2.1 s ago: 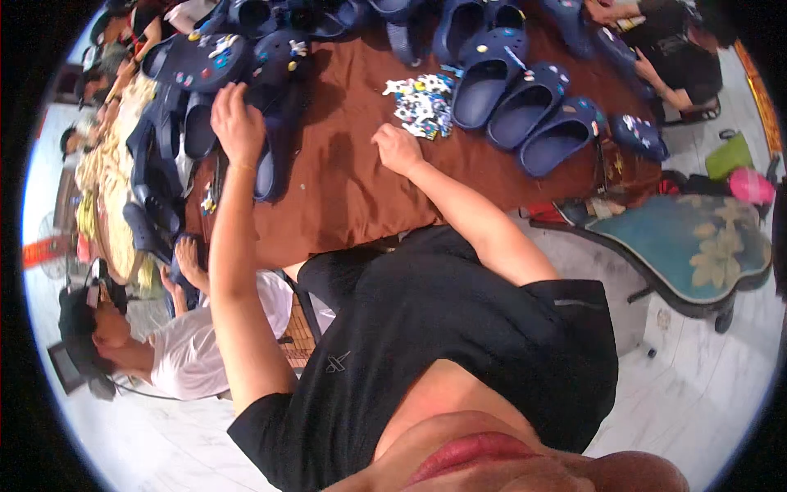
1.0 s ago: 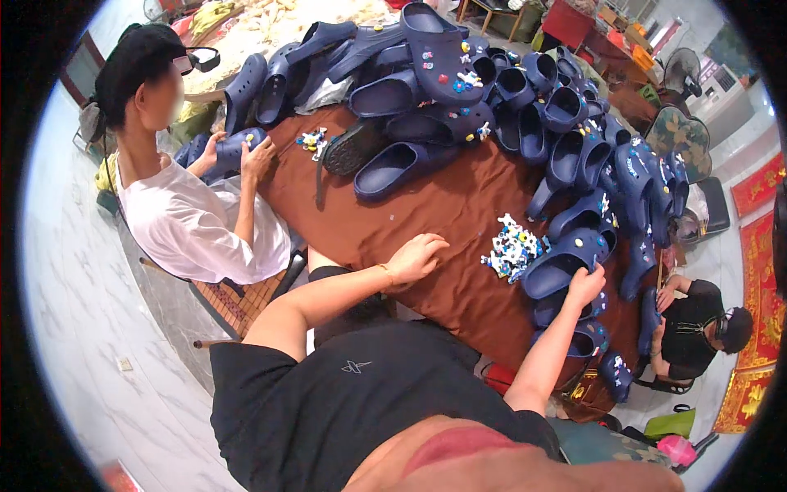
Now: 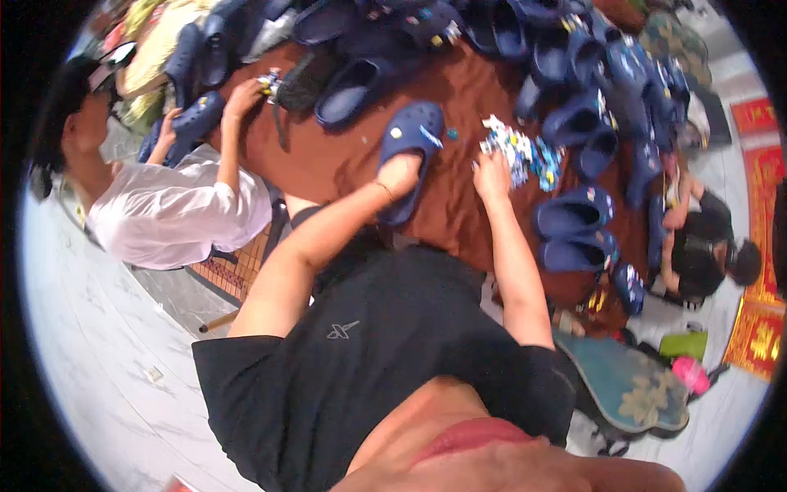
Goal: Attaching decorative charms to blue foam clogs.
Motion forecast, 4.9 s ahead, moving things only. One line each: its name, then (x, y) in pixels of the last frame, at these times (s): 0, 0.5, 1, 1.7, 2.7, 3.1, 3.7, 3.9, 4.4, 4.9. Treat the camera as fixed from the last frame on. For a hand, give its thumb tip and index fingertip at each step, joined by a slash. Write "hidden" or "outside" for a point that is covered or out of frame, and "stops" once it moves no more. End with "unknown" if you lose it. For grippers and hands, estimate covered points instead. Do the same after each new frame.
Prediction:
small white figure charm: hidden (468, 147) (437, 141) (439, 128) (449, 140) (433, 141) (440, 142) stops
round teal charm: (451, 134) (451, 134) (451, 134) (451, 134) (451, 134) (451, 134) (451, 134) (459, 129) (448, 126) (435, 123)
right hand: (479, 168)/(483, 161) (471, 152)/(471, 148) (441, 143)/(444, 140) (436, 130)/(440, 131) (451, 141)/(454, 141) (436, 140)/(443, 135) (478, 136)/(480, 134) (464, 135)/(465, 127) (441, 121)/(444, 115) (432, 134)/(426, 131)

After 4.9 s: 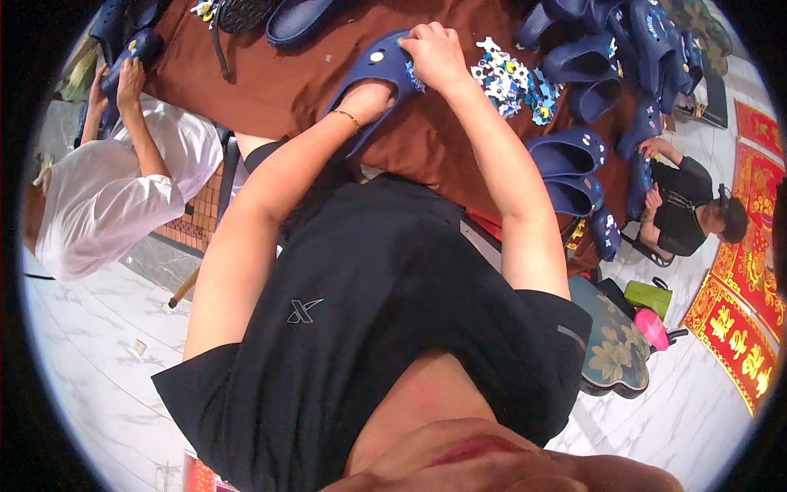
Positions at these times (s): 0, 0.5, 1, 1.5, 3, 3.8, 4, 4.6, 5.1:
round teal charm: (421, 40) (404, 37) (384, 32) (377, 29) (402, 39) stops
small white charm: hidden hidden hidden hidden (479, 62) (419, 38) stops
left hand: (394, 97)/(394, 89) (393, 95)/(391, 86) (395, 95)/(395, 83) (395, 97)/(398, 83) (397, 95)/(394, 90) (396, 97)/(395, 90) (396, 98)/(391, 93) (397, 97)/(391, 91) (385, 118)/(390, 96)
right hand: (415, 50)/(406, 46) (427, 46)/(418, 29) (447, 36)/(447, 30) (383, 27)/(398, 18) (476, 62)/(493, 58) (419, 42)/(421, 36) (418, 42)/(423, 29) (456, 48)/(462, 49) (444, 107)/(443, 107)

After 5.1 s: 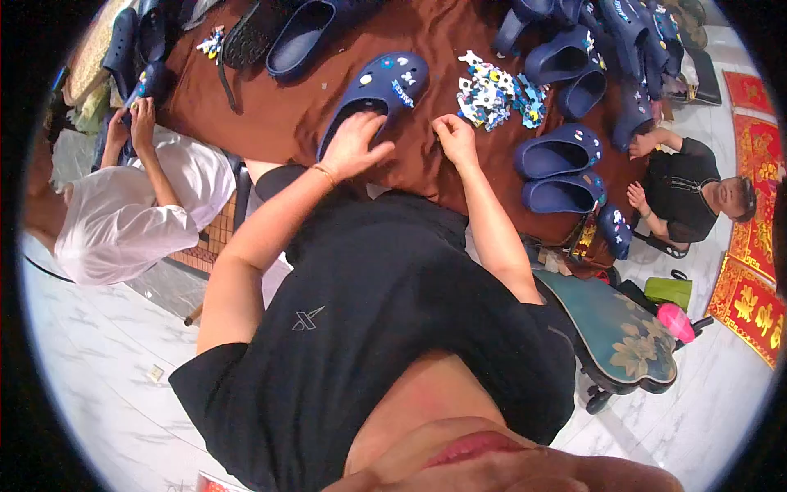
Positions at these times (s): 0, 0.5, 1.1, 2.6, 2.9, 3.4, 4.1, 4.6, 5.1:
navy clog with lettering charm: (373, 101) (392, 23) (411, 14) stops
navy clog with heart and flower charms: (557, 151) (557, 151) (556, 153) (373, 99) (376, 101) (385, 107) (376, 116) (370, 120) (376, 115)
long white and blue charm: hidden hidden hidden (469, 60) (460, 62) (457, 53) (395, 75) (383, 71) (393, 70)
left hand: (380, 138)/(383, 118) (386, 60)/(394, 34) (363, 58)/(387, 38) (379, 124)/(381, 118) (384, 126)/(384, 117) (390, 128)/(391, 121) (391, 134)/(386, 132) (386, 135)/(379, 136) (393, 133)/(387, 130)
right hand: (437, 125)/(437, 125) (543, 144)/(546, 140) (585, 166)/(583, 173) (481, 69)/(483, 67) (466, 61)/(468, 57) (464, 54)/(464, 48) (411, 77)/(403, 71) (398, 81)/(391, 73) (402, 77)/(400, 64)

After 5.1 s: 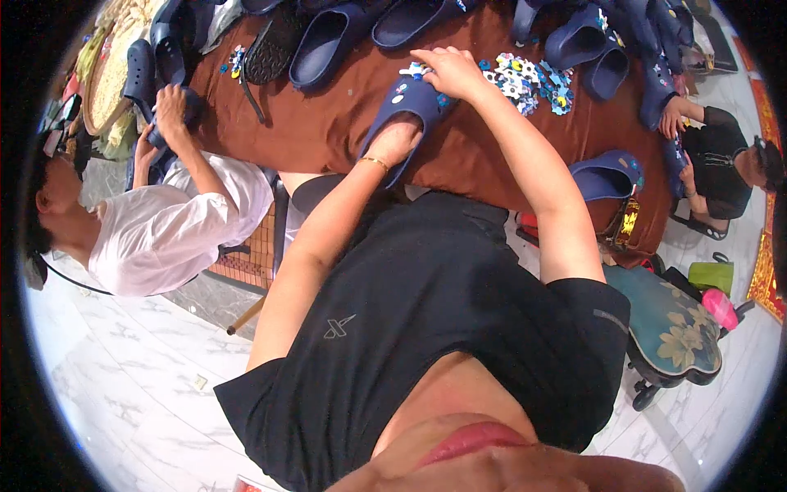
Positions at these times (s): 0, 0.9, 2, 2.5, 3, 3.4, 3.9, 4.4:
long white and blue charm: (414, 70) (384, 80) (425, 56) (419, 73) (421, 78) (414, 64) (401, 68) (400, 68)
blue flower charm: hidden hidden hidden hidden hidden hidden (480, 63) (431, 65)
right hand: (425, 76)/(420, 64) (392, 77)/(393, 70) (431, 59)/(433, 61) (422, 77)/(431, 77) (423, 80)/(431, 69) (455, 55)/(463, 52) (485, 69)/(487, 62) (441, 65)/(435, 63)

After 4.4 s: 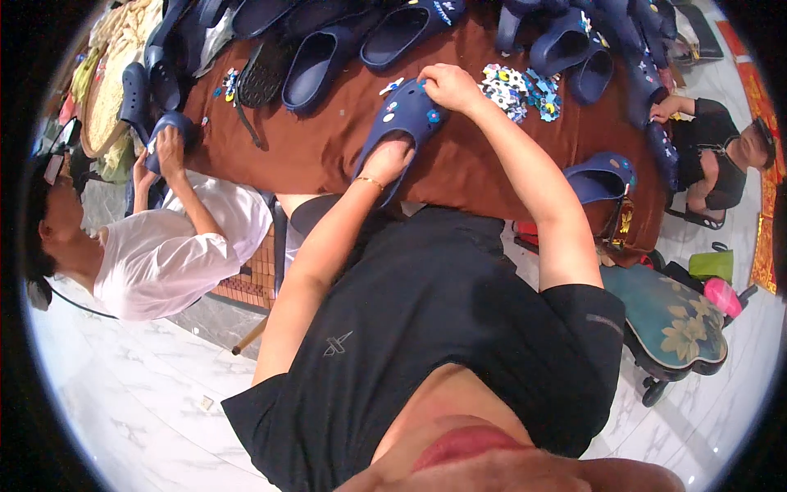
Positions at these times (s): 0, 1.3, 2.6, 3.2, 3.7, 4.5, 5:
blue flower charm: (422, 81) (417, 97) (409, 93) stops
rainbow and white charm: hidden hidden (478, 90) (447, 96) (437, 104) (442, 106) (429, 131)
right hand: (431, 81)/(425, 79) (402, 83)/(411, 73) (479, 88)/(483, 85) (448, 93)/(447, 92) (435, 104)/(425, 80) (442, 110)/(445, 103) (434, 128)/(435, 106)

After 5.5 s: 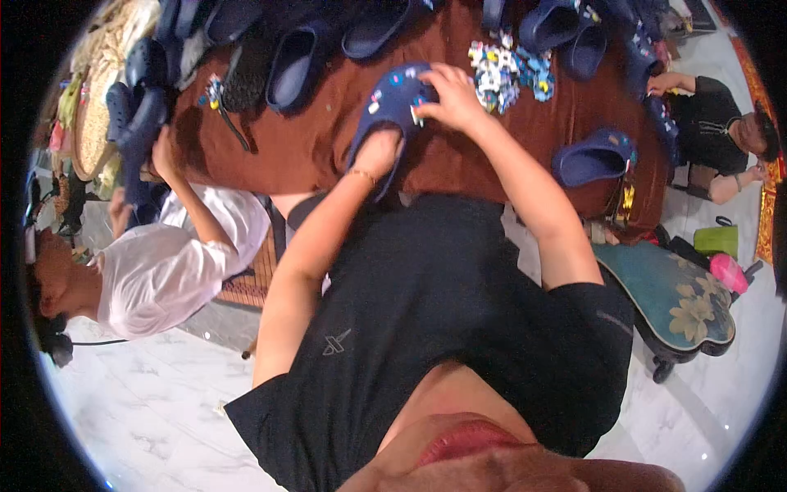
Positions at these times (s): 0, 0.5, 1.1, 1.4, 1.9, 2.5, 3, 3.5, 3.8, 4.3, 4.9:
navy clog with heart and flower charms: (390, 121) (396, 89) outside (378, 1) stops
navy clog with blue charms: (550, 23) (550, 23) (550, 23) (553, 17) (480, 60) (406, 129) (395, 126) (402, 124) (408, 121) (411, 108) (412, 111)
blue flower charm: (395, 79) (405, 48) hidden hidden hidden hidden hidden hidden hidden hidden hidden
rainbow and white charm: (417, 114) (427, 86) outside outside outside outside outside outside outside hidden hidden
small dark charm: hidden hidden hidden hidden hidden hidden hidden hidden hidden (496, 52) (443, 103)
left hand: (402, 143)/(397, 144) (398, 137)/(400, 110) (365, 54)/(356, 29) (362, 91)/(361, 63) (383, 114)/(377, 95) (405, 140)/(409, 129) (403, 129)/(396, 132) (419, 131)/(408, 132) (425, 133)/(414, 139) stops
right hand: (423, 111)/(424, 79) (461, 140)/(462, 133) (513, 73)/(518, 68) (517, 43)/(532, 39) (433, 127)/(437, 114) (394, 72)/(406, 60) (384, 74)/(387, 64) (390, 69)/(401, 65) (407, 56)/(416, 65) (483, 42)/(480, 54) (445, 112)/(442, 100)

